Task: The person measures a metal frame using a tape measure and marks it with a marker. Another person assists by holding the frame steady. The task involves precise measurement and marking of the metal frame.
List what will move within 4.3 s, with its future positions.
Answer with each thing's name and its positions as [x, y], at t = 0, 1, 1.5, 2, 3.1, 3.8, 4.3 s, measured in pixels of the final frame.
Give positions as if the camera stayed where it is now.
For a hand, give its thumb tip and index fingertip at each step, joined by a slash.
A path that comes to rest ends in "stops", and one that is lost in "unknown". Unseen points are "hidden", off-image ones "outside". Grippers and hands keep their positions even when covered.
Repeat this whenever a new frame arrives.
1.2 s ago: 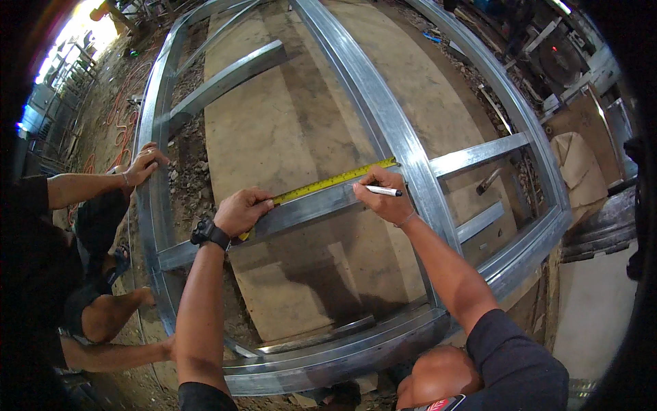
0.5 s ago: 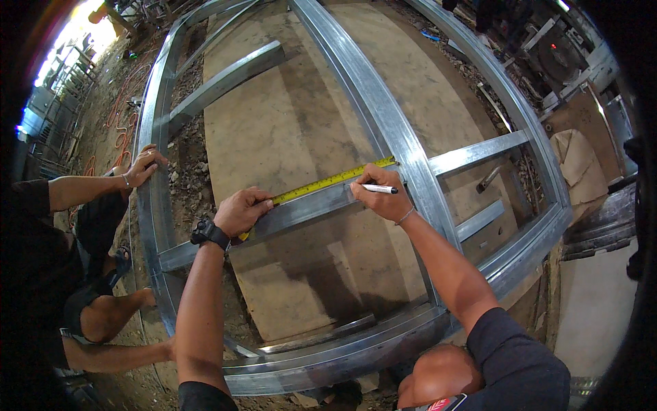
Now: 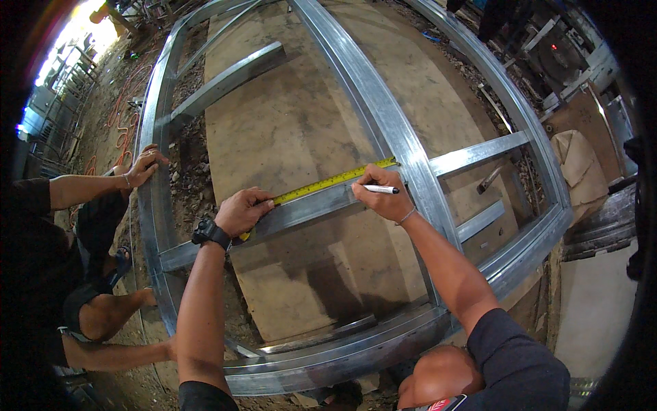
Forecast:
white marker with black end: [379, 189] [376, 202] [370, 202] [344, 209] [356, 219] [342, 212] [340, 211]
right hand: [353, 188]/[364, 189] [352, 194]/[361, 199] [346, 195]/[356, 198] [321, 205]/[331, 206] [334, 204]/[343, 206] [319, 204]/[327, 206] [319, 205]/[328, 207]

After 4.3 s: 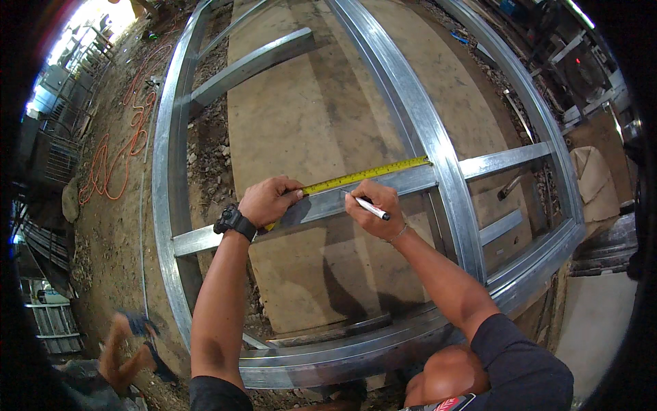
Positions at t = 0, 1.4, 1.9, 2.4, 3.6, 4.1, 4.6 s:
white marker with black end: [369, 207] [386, 184] [352, 245] [366, 226] [362, 205] [363, 204] [398, 120]
right hand: [348, 199]/[357, 201] [361, 182]/[371, 184] [327, 229]/[336, 233] [341, 214]/[350, 217] [338, 200]/[349, 201] [340, 197]/[350, 199] [375, 109]/[372, 104]

